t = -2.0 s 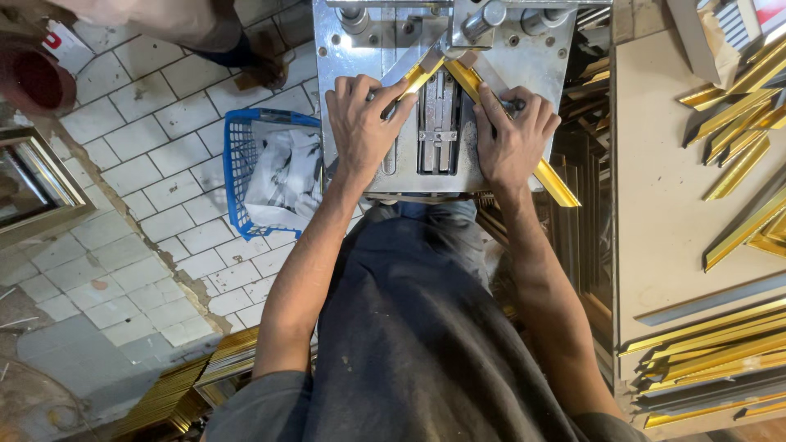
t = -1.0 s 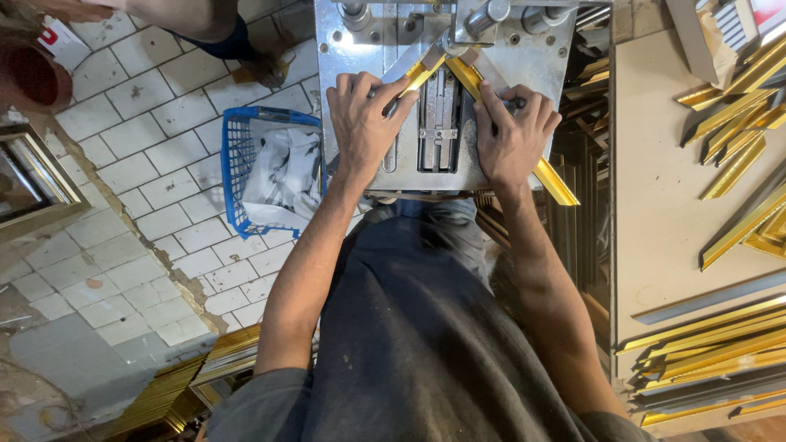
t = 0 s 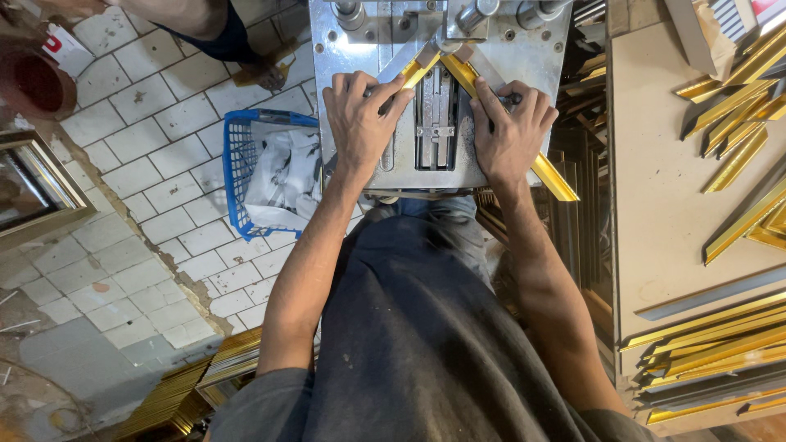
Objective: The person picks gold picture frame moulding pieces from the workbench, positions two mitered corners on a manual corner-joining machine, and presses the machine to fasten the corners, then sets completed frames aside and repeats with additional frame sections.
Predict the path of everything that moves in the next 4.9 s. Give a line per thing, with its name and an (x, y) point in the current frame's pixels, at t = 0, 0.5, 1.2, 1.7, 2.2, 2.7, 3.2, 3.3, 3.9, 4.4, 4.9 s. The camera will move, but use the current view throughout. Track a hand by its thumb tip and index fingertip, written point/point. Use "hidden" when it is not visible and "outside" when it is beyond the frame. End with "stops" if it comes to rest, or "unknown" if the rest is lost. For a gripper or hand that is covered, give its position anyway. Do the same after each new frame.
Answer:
short gold moulding piece: (415, 72) (416, 78) (404, 95) (395, 63) (320, 246) (285, 238) (254, 254) (258, 275) (257, 223) (279, 211) (288, 201)
long gold moulding piece: (511, 129) (518, 144) (502, 152) (502, 128) (423, 212) (387, 209) (359, 230) (343, 231) (326, 142) (340, 126) (343, 115)
L-shaped gold half frame: hidden hidden outside outside outside outside (468, 157) (426, 174) (413, 201) (394, 164) (398, 155)
left hand: (419, 95)/(407, 75) (410, 102)/(403, 89) (399, 119)/(384, 107) (385, 97)/(373, 87) (421, 204)/(429, 199) (400, 197)/(411, 184) (362, 214)/(373, 208) (355, 228)/(354, 211) (366, 135)/(360, 107) (386, 96)/(378, 70) (389, 80)/(382, 59)
right hand: (473, 105)/(479, 81) (474, 111)/(479, 86) (462, 124)/(470, 116) (455, 108)/(466, 90) (515, 222)/(540, 198) (749, 244)/(723, 237) (512, 186)/(557, 142) (467, 163)/(506, 116) (465, 168)/(479, 125) (454, 113)/(484, 71) (466, 97)/(490, 64)

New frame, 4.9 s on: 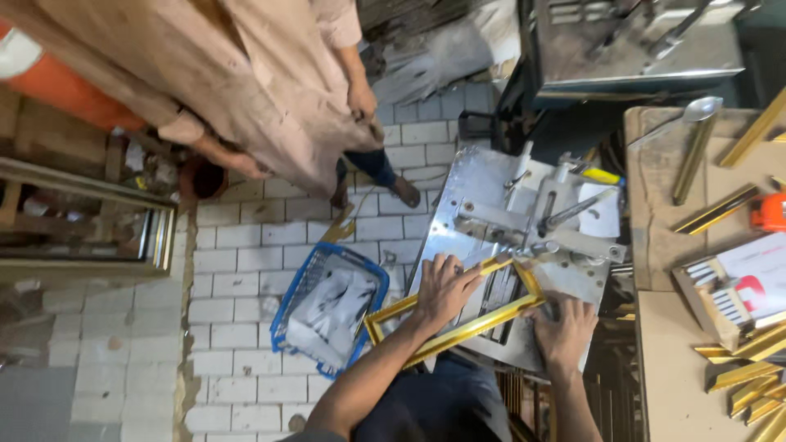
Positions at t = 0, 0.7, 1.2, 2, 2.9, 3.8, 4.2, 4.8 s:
short gold moulding piece: (375, 334) (496, 322) (499, 322) (523, 283) (499, 333) hidden hidden hidden
long gold moulding piece: (438, 290) (402, 338) (426, 365) (463, 339) (410, 374) hidden hidden hidden
L-shaped gold half frame: (469, 331) (408, 287) (396, 317) (435, 295) (429, 325) hidden hidden hidden
left hand: (481, 280)/(480, 267) (325, 341)/(333, 323) (495, 290)/(484, 292) (474, 289)/(474, 275) (393, 330)/(364, 319) (557, 384)/(560, 348) (602, 322)/(620, 346) (590, 415)/(587, 355)
right hand: (528, 309)/(551, 295) (515, 318)/(535, 297) (525, 331)/(538, 300) (510, 321)/(533, 297) (472, 382)/(478, 370) outside outside outside

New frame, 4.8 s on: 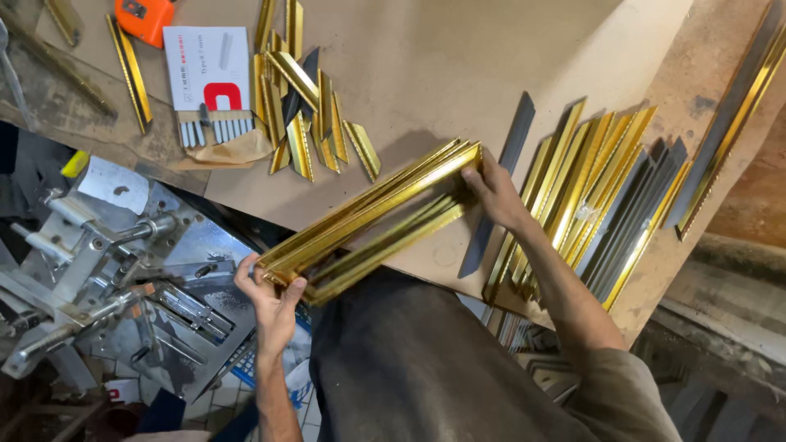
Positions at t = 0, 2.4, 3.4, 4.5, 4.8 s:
taped bundle of gold and black moulding strips: (602, 219) (602, 219) (493, 176) (641, 166) (642, 157)
loose pile of long gold moulding strips: (540, 203) (540, 203) (454, 158) (480, 149) (475, 155)
long gold moulding strip with dark back: hidden hidden hidden (585, 187) (575, 162)
strip of clear tape: (587, 215) (587, 215) (474, 171) (620, 171) (592, 181)
left hand: (302, 279)/(255, 254) outside (465, 209)/(438, 186) (527, 203)/(535, 164) (547, 213)/(556, 172)

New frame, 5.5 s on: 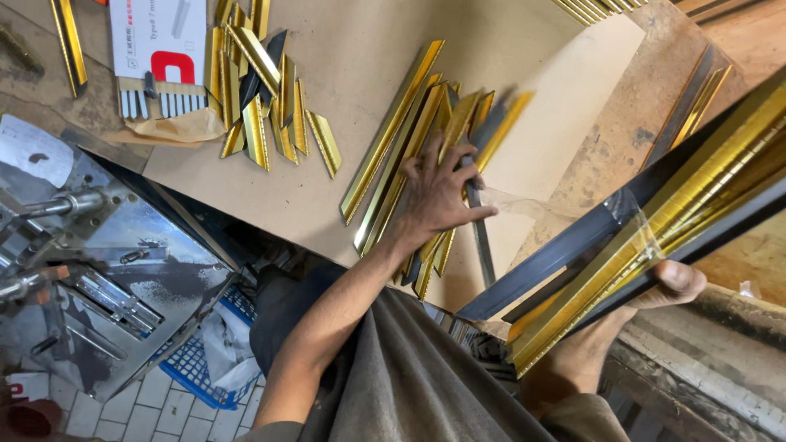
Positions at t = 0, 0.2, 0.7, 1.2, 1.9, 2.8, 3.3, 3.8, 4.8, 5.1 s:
taped bundle of gold and black moulding strips: (651, 233) (660, 267) (559, 181) (505, 176) (527, 185) (574, 185) (548, 171) (515, 198) (577, 199) (531, 212)
loose pile of long gold moulding strips: (430, 172) (427, 170) (420, 155) (420, 155) (420, 155) (420, 155) (420, 155) (420, 155) (420, 155) (425, 182)
long gold moulding strip with dark back: (589, 230) (611, 248) (475, 215) (429, 187) (435, 170) (438, 162) (431, 163) (451, 158) hidden hidden
strip of clear tape: (626, 215) (664, 234) (489, 191) (454, 199) (464, 184) (481, 205) (462, 212) (433, 223) (532, 205) (463, 209)
left hand: (483, 218)/(471, 187) (454, 204)/(463, 175) (447, 188)/(453, 145) (449, 212)/(437, 163) (445, 183)/(436, 156) (440, 164)/(445, 143) (422, 167)/(417, 159) (424, 164)/(431, 136) (209, 57)/(176, 26) (407, 171)/(390, 142)
right hand: (677, 272)/(664, 224) (687, 287)/(681, 229) (528, 218)/(538, 167) (475, 213)/(488, 175) (494, 215)/(485, 178) (528, 232)/(549, 182) (496, 231)/(532, 182) (482, 260)/(461, 201) (564, 201)/(573, 159) (529, 192)/(516, 163)

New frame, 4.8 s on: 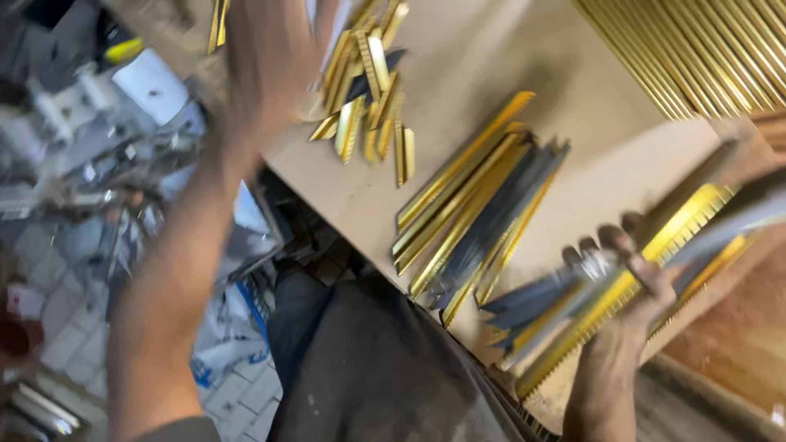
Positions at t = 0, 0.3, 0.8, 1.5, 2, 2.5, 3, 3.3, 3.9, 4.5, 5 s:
taped bundle of gold and black moulding strips: (639, 270) (585, 272) (510, 203) (372, 200) (353, 246) (502, 288) (583, 344) (609, 425) (610, 418) (563, 405) (576, 429)
few long gold moulding strips: hidden hidden (454, 212) (296, 230) (246, 256) (197, 286) (233, 248) (403, 184) (499, 157) (460, 161) (460, 161)
strip of clear tape: (592, 264) (519, 250) hidden hidden (303, 268) (461, 227) (533, 253) (606, 330) (606, 347) (610, 350) (644, 338)
left hand: (350, 56)/(334, 24) (468, 202)/(459, 172) (473, 265)/(459, 208) (355, 251)/(327, 208) (289, 275)/(281, 249) (216, 285)/(231, 274) (266, 275)/(263, 254) (399, 217)/(392, 182) (486, 198)/(491, 136) (517, 318)/(542, 288) (505, 299)/(536, 235)
right hand: (623, 269)/(639, 233) (588, 253)/(577, 223) (494, 216)/(505, 196) (367, 226)/(364, 194) (331, 285)/(325, 244) (490, 262)/(488, 248) (634, 334)/(642, 302) outside (671, 438)/(697, 414) (679, 401)/(708, 361) outside/(757, 409)

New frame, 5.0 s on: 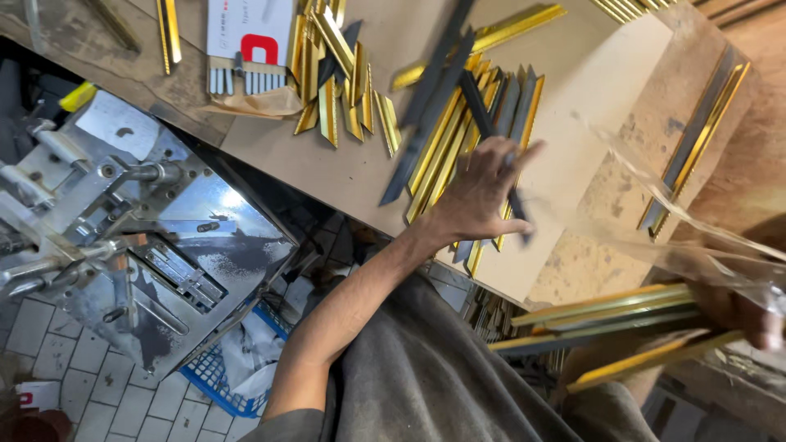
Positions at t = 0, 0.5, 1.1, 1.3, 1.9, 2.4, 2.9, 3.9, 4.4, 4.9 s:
taped bundle of gold and black moulding strips: (626, 325) (672, 373) (299, 207) (250, 227) (164, 349) (160, 345) (200, 338) (185, 294) (159, 427) outside
loose pile of long gold moulding strips: (476, 153) (477, 156) outside stops
strip of clear tape: (663, 221) (666, 300) hidden hidden hidden hidden hidden hidden hidden (219, 357)
left hand: (523, 231)/(537, 158) (483, 208)/(504, 187) (328, 313)/(248, 263) (286, 346)/(205, 324) (245, 401)/(217, 355) (243, 365)/(208, 353) (272, 386)/(254, 348) (271, 350)/(243, 315) (226, 420)/(206, 414) (210, 438)/(197, 436)
right hand: (758, 294)/(785, 247) (730, 292)/(766, 238) (319, 284)/(291, 227) (317, 246)/(293, 222) (194, 339)/(191, 322) (199, 256)/(191, 267) (233, 275)/(186, 260) (233, 269)/(216, 258) (131, 163)/(113, 161) (208, 317)/(177, 297)

